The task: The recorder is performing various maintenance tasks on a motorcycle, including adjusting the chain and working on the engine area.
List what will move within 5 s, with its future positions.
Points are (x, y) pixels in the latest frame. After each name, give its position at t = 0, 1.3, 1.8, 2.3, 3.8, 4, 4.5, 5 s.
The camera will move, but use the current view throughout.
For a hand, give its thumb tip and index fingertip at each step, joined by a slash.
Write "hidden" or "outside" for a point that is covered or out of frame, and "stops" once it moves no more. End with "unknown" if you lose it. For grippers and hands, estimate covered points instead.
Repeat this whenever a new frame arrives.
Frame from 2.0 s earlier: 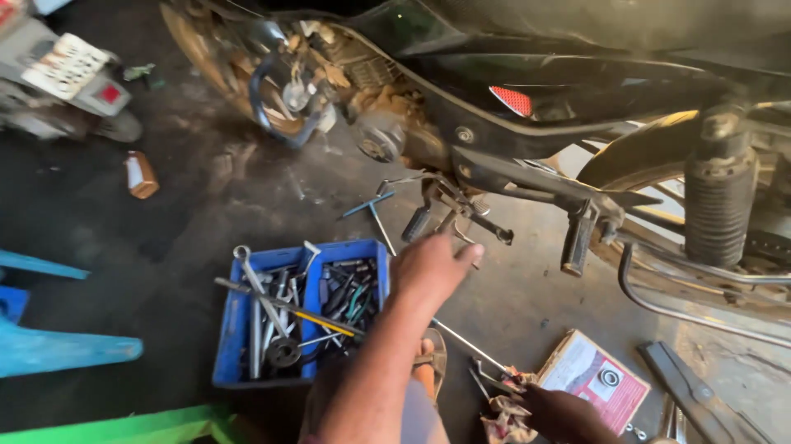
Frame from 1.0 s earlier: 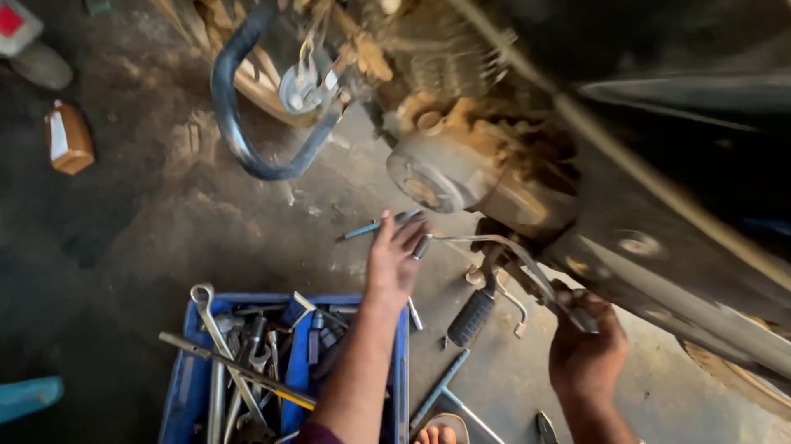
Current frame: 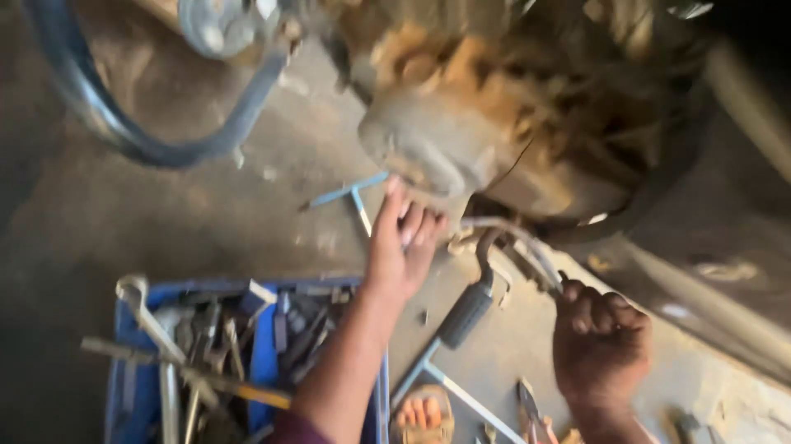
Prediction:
bent metal gear shift lever: (513, 229) (500, 208) (497, 218) hidden (519, 343) stops
left hand: (384, 186)/(400, 209) (331, 180)/(370, 201) (333, 175)/(376, 193) (335, 194)/(399, 210) (451, 417)/(469, 416) outside outside outside
right hand: (614, 303)/(609, 331) (614, 281)/(607, 303) (616, 300)/(601, 322) (592, 318)/(575, 318) outside outside outside outside

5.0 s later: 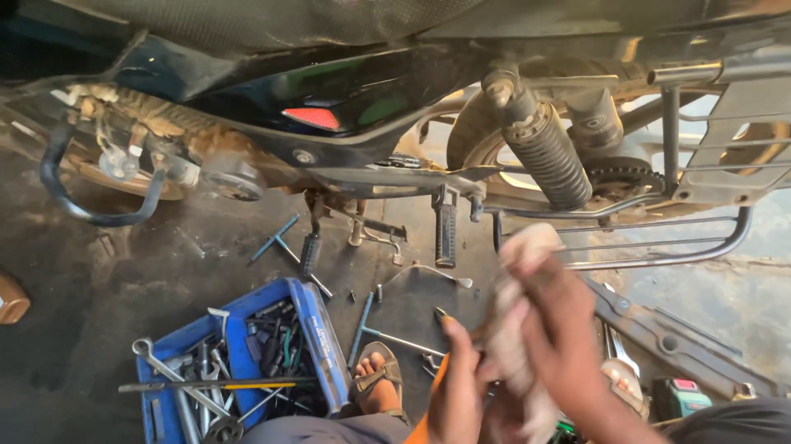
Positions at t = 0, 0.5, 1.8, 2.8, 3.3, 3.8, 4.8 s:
dirty red and white rag: (517, 327) (529, 352) (491, 358) (493, 305) (495, 341) (436, 348) (561, 300)
left hand: (451, 327)/(509, 320) (496, 358)/(521, 346) (496, 367)/(506, 327) (444, 321)/(507, 310) (434, 318)/(507, 301) (413, 335)/(439, 306) (378, 278)/(469, 257)
right hand: (510, 299)/(527, 272) (534, 265)/(513, 306) (544, 301)/(511, 317) (597, 311)/(558, 280) (540, 299)/(501, 284) (456, 380)/(455, 336) (592, 306)/(566, 285)

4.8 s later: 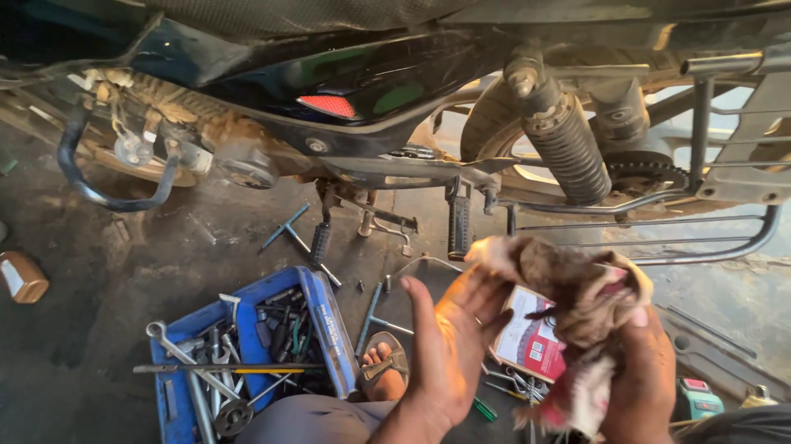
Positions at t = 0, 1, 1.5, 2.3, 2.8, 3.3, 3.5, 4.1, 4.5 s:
dirty red and white rag: (587, 308) (514, 354) (500, 345) (523, 292) stops
long blue T-handle socket wrench: (395, 327) (395, 327) (395, 327) (395, 327) (395, 327) (348, 286) (221, 267) (0, 186) (99, 171)
left hand: (402, 280)/(495, 262) (474, 345)/(540, 333) (553, 351)/(536, 307) (415, 276)/(391, 228) (404, 286)/(377, 253) (349, 274)/(316, 245) (289, 296)/(243, 262) (240, 331)/(273, 320) (222, 269)/(252, 266)
right hand: (623, 317)/(594, 293) (526, 345)/(524, 322) (529, 355)/(524, 319) (488, 330)/(502, 306) (465, 342)/(464, 333) (452, 344)/(455, 329) (429, 335)/(427, 321) (245, 223)/(249, 194) (262, 225)/(260, 222)

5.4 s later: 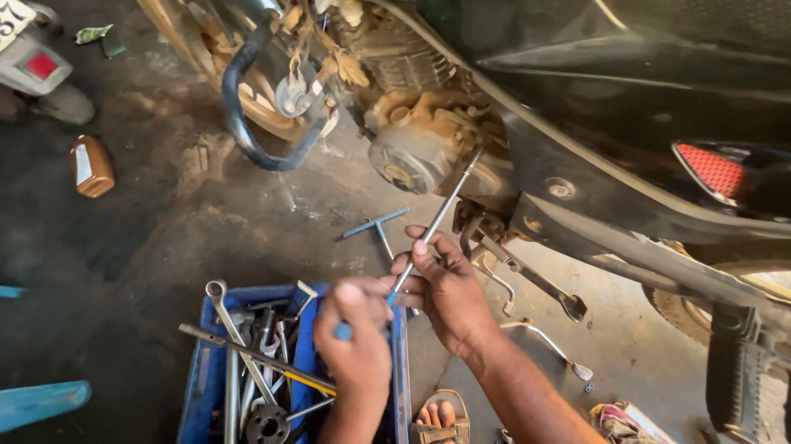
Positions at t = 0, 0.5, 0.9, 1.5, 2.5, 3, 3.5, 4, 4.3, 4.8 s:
long blue T-handle socket wrench: (435, 226) (439, 222) (443, 223) (443, 223) (459, 226) (449, 225) (443, 233) (442, 234) (438, 231) (450, 233)
left hand: (341, 285)/(374, 293) (379, 295)/(401, 301) (469, 351)/(447, 335) (365, 291)/(384, 324) (359, 233)/(370, 283) (317, 232)/(344, 259) (313, 231)/(337, 247) (311, 230)/(331, 238) (329, 233)/(347, 258) (441, 274)/(425, 311)
right hand: (419, 246)/(407, 234) (428, 242)/(414, 236) (434, 248)/(417, 230) (370, 335)/(356, 334) (369, 336)/(354, 312) (366, 334)/(350, 321) (364, 329)/(348, 319) (368, 326)/(354, 325) (368, 315)/(349, 308) (368, 327)/(365, 312)

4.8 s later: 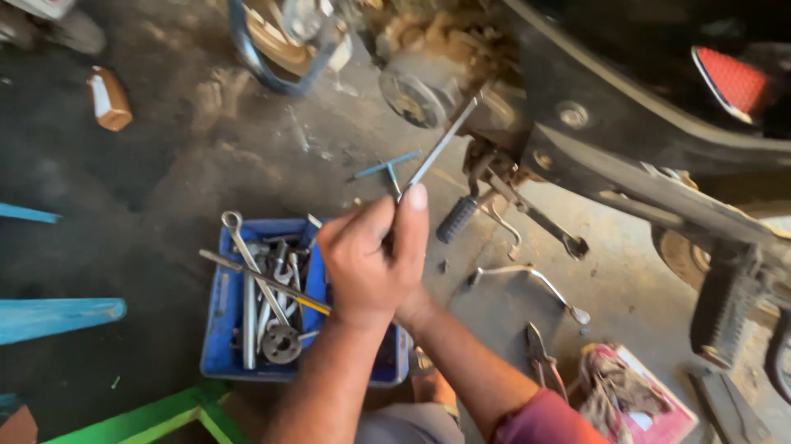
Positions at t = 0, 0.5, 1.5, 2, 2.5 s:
long blue T-handle socket wrench: (433, 154) (418, 238) (451, 195) (451, 192) (454, 181)
left hand: (422, 196)/(407, 234) (408, 211)/(385, 219) (399, 197)/(354, 185) (388, 207)/(373, 216) (443, 237)/(403, 248)
right hand: (360, 265)/(358, 253) (380, 317)/(375, 330) (414, 246)/(405, 263) (411, 271)/(412, 268) (411, 276)/(415, 282)

